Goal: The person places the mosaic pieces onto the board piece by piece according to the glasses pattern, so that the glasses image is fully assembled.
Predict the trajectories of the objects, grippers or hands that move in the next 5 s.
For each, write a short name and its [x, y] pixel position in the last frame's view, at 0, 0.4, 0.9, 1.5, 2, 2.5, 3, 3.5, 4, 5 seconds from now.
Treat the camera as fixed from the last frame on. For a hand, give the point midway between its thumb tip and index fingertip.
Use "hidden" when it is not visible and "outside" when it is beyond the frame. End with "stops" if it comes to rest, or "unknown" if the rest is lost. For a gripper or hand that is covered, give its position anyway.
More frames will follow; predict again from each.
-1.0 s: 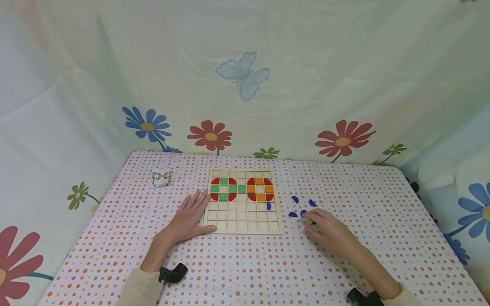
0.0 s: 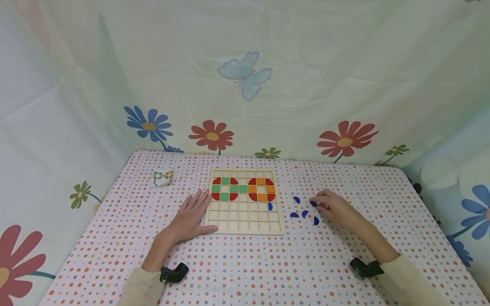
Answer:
blue semicircle mosaic piece: [313, 203] [314, 204] [314, 204] [317, 204] [313, 201] [304, 201] [296, 202] [278, 214] [271, 215] [271, 216]
right hand: [325, 205] [324, 205] [323, 205] [325, 207] [322, 204] [312, 204] [302, 205] [288, 213] [281, 217] [282, 218]

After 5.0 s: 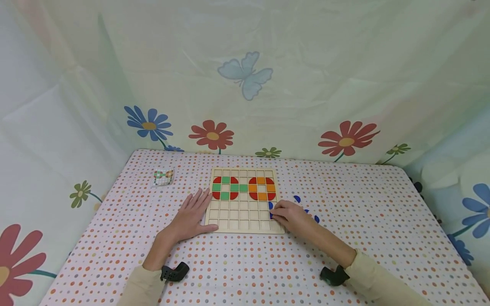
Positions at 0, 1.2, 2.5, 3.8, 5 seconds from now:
blue semicircle mosaic piece: [316, 218] [316, 218] [315, 221] [270, 222] [266, 228]
right hand: [282, 217] [314, 214] [326, 226] [280, 226] [278, 231]

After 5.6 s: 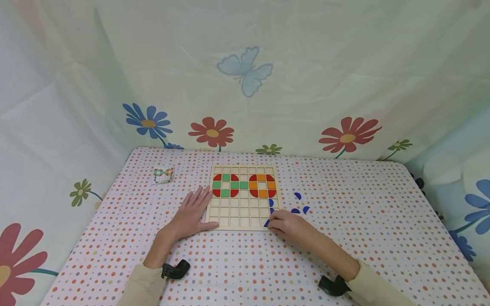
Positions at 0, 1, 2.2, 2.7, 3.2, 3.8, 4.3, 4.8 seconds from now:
blue semicircle mosaic piece: [297, 196] hidden [298, 193] [294, 192] [264, 190] [228, 198] [216, 204] [217, 205]
right hand: [280, 231] [298, 205] [306, 196] [303, 194] [272, 194] [237, 201] [226, 204] [227, 206]

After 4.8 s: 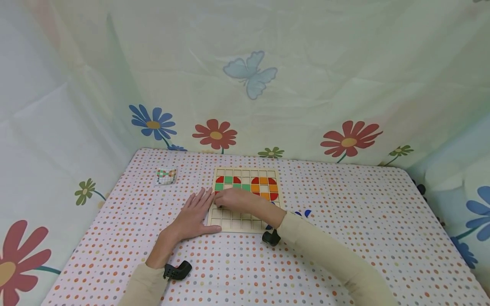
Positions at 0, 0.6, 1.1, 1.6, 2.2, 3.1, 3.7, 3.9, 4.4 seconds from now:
blue semicircle mosaic piece: [308, 213] [308, 213] [308, 213] [308, 213] [308, 213] [308, 214] [308, 214] [308, 214] [264, 207]
right hand: [229, 208] [231, 211] [245, 221] [284, 228] [303, 217] [318, 218] [318, 218] [318, 218] [274, 212]

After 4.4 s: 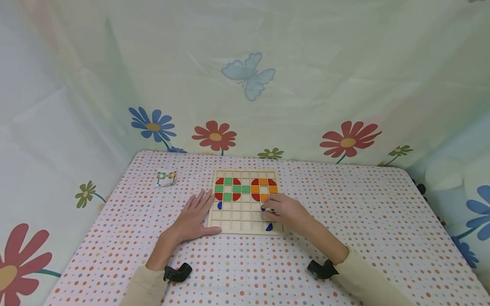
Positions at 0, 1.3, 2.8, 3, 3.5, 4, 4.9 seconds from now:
blue semicircle mosaic piece: [263, 208] [219, 216] stops
right hand: [273, 213] [229, 219] [302, 219] [308, 218] stops

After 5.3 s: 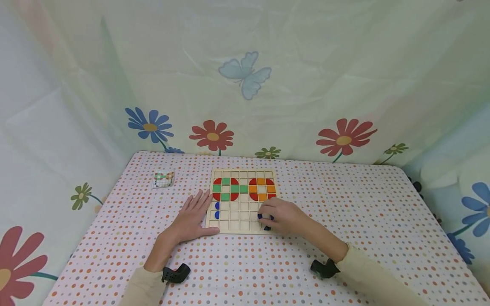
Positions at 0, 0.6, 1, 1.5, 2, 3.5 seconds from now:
blue semicircle mosaic piece: [260, 216] [223, 225] stops
right hand: [270, 220] [232, 228] [232, 230] [232, 229] [232, 227] [240, 216]

